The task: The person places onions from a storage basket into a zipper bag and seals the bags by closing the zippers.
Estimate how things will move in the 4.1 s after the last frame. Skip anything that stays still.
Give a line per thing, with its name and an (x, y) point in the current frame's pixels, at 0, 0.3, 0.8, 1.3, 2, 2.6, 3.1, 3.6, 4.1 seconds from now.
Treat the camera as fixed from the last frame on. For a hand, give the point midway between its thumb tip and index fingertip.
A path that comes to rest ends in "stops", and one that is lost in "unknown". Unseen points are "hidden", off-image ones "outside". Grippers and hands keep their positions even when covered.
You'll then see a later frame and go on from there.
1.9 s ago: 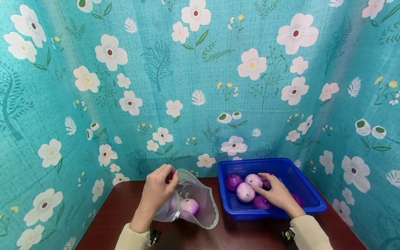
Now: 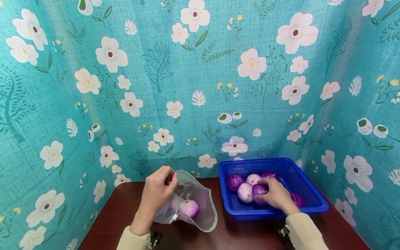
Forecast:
purple onion with pale patch: (260, 193) (258, 187) (248, 185) (234, 184) (204, 204) (201, 211) (198, 215) (197, 218) (197, 218)
right hand: (260, 191) (258, 185) (249, 181) (234, 181) (203, 205) (199, 213) (206, 209) (238, 184) (245, 189)

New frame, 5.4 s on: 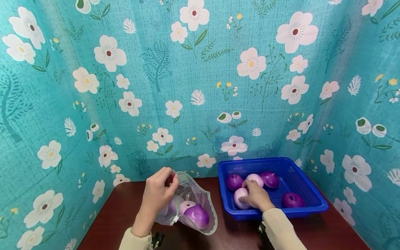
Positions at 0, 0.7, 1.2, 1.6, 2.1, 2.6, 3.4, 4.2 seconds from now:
translucent mesh zipper bag: (187, 203) (187, 204) (187, 204) (187, 204) (183, 204) (181, 204) (179, 205) (183, 203)
pale lilac onion: (242, 198) (240, 190) (230, 180) (214, 190) (202, 202) (200, 200) (195, 198) hidden
right hand: (246, 195) (243, 186) (235, 177) (220, 186) (204, 200) (201, 200) (203, 197) (202, 206)

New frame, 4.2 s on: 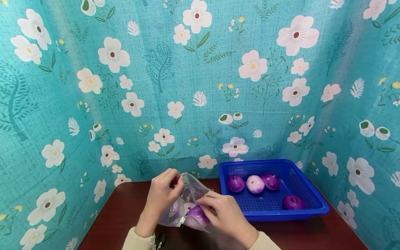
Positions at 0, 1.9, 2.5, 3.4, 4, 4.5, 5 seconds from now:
dark purple onion: (294, 203) hidden (287, 204) (278, 185) (228, 199) (214, 206) (204, 210)

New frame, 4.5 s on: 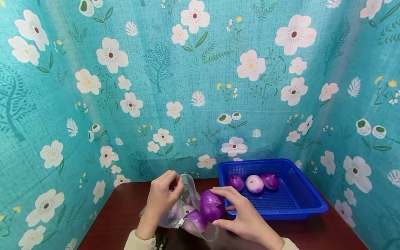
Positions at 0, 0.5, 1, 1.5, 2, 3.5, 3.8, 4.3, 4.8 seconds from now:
dark purple onion: (212, 206) (202, 210) (201, 207) (198, 206) (196, 204) hidden hidden hidden hidden
right hand: (215, 207) (205, 213) (203, 213) (201, 211) (202, 209) (229, 183) (249, 165) (269, 168) (274, 176)

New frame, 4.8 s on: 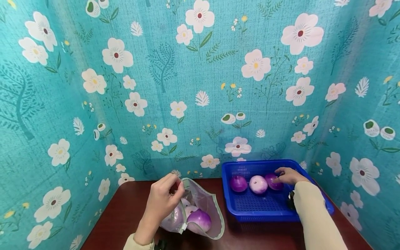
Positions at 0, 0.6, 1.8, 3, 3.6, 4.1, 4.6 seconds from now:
glossy purple onion: (274, 182) (274, 182) (275, 183) (253, 168) (234, 185) (217, 207) (211, 209)
right hand: (278, 177) (278, 180) (277, 182) (257, 169) (237, 187) (219, 209) (212, 212)

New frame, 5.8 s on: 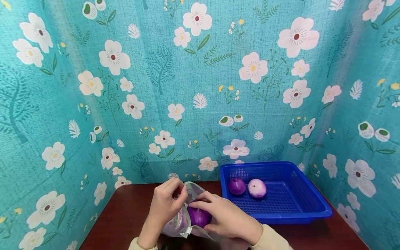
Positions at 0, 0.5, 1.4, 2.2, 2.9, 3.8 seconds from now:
glossy purple onion: (199, 215) (190, 210) hidden hidden hidden hidden
right hand: (200, 217) (197, 211) (222, 194) (256, 169) (260, 179) (260, 186)

